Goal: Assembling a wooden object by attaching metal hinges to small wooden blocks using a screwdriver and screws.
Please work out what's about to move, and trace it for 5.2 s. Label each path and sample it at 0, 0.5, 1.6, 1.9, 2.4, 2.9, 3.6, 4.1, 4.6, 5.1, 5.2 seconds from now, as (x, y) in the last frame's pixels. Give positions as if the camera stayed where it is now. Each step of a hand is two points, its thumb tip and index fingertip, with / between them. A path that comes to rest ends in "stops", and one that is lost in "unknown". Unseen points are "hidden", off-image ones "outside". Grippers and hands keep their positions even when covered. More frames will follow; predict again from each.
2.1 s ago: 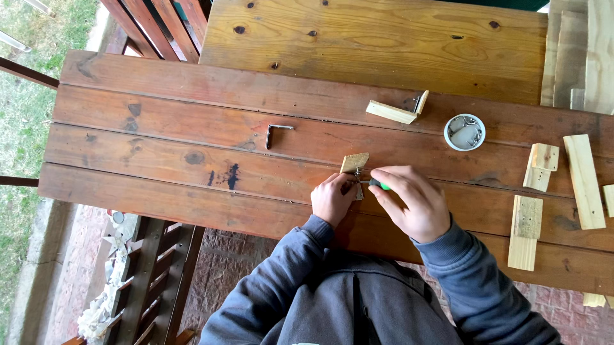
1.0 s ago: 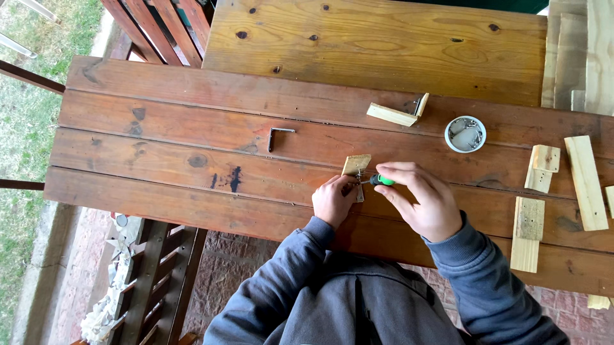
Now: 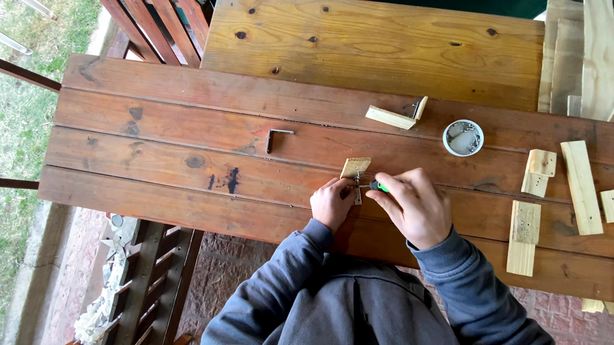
green and black screwdriver: (373, 185) (380, 183) (375, 178) (375, 174) (374, 180) (374, 179) (374, 183) (372, 179) (373, 177) (377, 170) (372, 174)
right hand: (374, 190)/(382, 172) (377, 183)/(385, 168) (387, 181)/(378, 166) (376, 178)/(380, 163) (380, 186)/(378, 173) (378, 187)/(377, 172) (379, 186)/(377, 174) (374, 180)/(382, 168) (372, 181)/(380, 166) (378, 175)/(384, 160) (372, 177)/(380, 164)

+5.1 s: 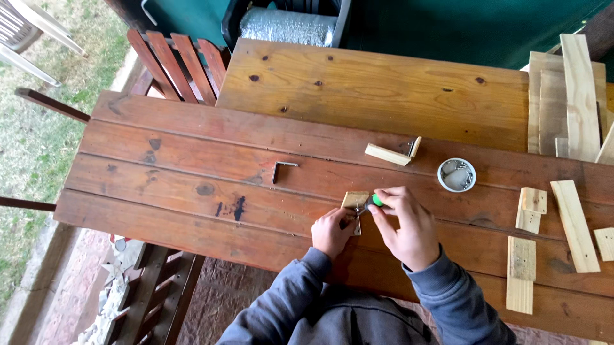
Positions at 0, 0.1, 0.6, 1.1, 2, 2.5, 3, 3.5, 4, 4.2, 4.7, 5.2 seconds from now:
green and black screwdriver: (371, 202) (367, 205) (368, 198) (372, 202) (388, 228) (443, 240) (449, 233) (454, 232) (433, 221) stops
hinged pair of wooden blocks: (355, 208) (356, 209) (354, 209) (354, 208) (353, 207) (355, 210) (344, 198) (357, 205) stops
left hand: (355, 223)/(353, 216) (355, 223)/(354, 216) (354, 222)/(352, 216) (353, 223)/(352, 216) (353, 223)/(352, 217) (354, 221)/(352, 216) (347, 212)/(345, 207) (356, 216)/(353, 214) (362, 227)/(357, 219) (362, 232)/(357, 220) (357, 232)/(357, 220) (355, 234)/(356, 223)
right hand: (372, 206)/(377, 193) (367, 208)/(374, 196) (373, 200)/(374, 185) (368, 203)/(381, 193) (386, 223)/(391, 209) (444, 233)/(453, 219) (450, 229)/(459, 216) (458, 262)/(467, 253) (469, 197)/(470, 194) (471, 176)/(473, 174) (459, 169)/(462, 167) (368, 222)/(367, 217)

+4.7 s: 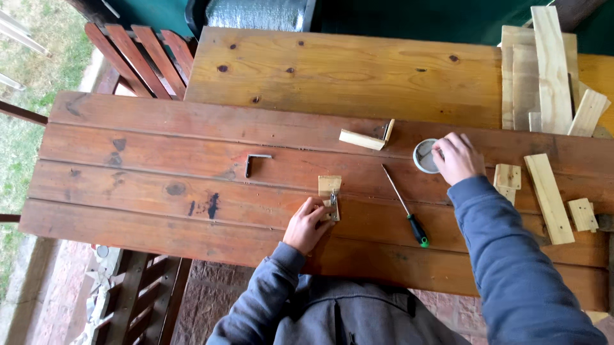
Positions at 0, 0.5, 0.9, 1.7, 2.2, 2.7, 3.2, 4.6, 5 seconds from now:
green and black screwdriver: (407, 210) (407, 210) (407, 210) (407, 210) (407, 210) (423, 191) (348, 224) (337, 222) (331, 214)
right hand: (434, 149)/(437, 147) (344, 209)/(344, 204) (340, 216)/(340, 214) (341, 216)/(341, 220) (367, 215)/(363, 209) (435, 214)/(442, 191) (373, 225)/(365, 207) (350, 224)/(340, 213) (340, 218)/(344, 202)

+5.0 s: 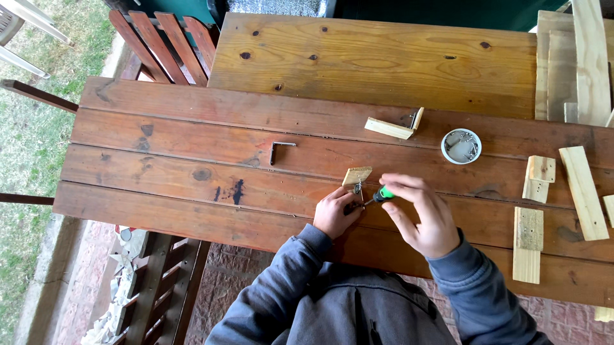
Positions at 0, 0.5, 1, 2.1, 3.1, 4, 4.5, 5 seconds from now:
green and black screwdriver: (377, 197) (385, 199) (386, 202) (386, 199) (382, 201) (381, 202) (387, 201) (383, 211)
right hand: (378, 204)/(382, 188) (389, 196)/(401, 188) (393, 202)/(404, 192) (390, 204)/(401, 196) (395, 219)/(404, 202) (400, 213)/(401, 202) (397, 207)/(403, 196) (392, 216)/(393, 209)

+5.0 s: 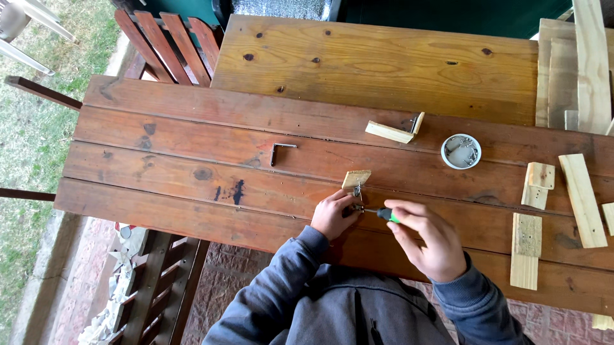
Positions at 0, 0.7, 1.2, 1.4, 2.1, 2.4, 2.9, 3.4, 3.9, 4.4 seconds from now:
green and black screwdriver: (381, 213) (377, 211) (375, 207) (376, 206) (384, 205) (377, 211) (378, 211) (377, 203) stops
right hand: (391, 219)/(392, 211) (377, 220)/(378, 209) (380, 214)/(385, 200) (380, 212)/(384, 202) (388, 209)/(399, 200) (384, 219)/(386, 207) (375, 214)/(385, 207) (387, 207)/(381, 194) (390, 203)/(395, 189) (383, 206)/(393, 196)

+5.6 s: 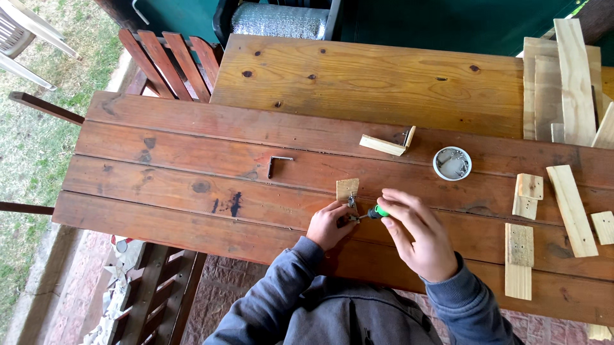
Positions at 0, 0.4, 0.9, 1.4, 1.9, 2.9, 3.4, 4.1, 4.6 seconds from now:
green and black screwdriver: (372, 214) (375, 214) (376, 210) (378, 219) (389, 222) (421, 206) (410, 202) stops
hinged pair of wooden blocks: (348, 197) (349, 198) (349, 196) (351, 194) (351, 197) (338, 198) (358, 212) (357, 214) (343, 198)
left hand: (355, 225)/(356, 215) (356, 225)/(356, 215) (354, 223)/(346, 207) (354, 228)/(347, 201) (354, 228)/(347, 202) (350, 226)/(341, 200) (369, 251)/(363, 218) (369, 259)/(362, 223) (333, 211)/(334, 211)
right hand: (384, 218)/(377, 200) (378, 217)/(388, 209) (385, 214)/(390, 194) (385, 218)/(388, 198) (393, 220)/(397, 200) (432, 218)/(446, 212) (412, 227)/(412, 214) (373, 228)/(370, 216) (357, 198)/(345, 201)

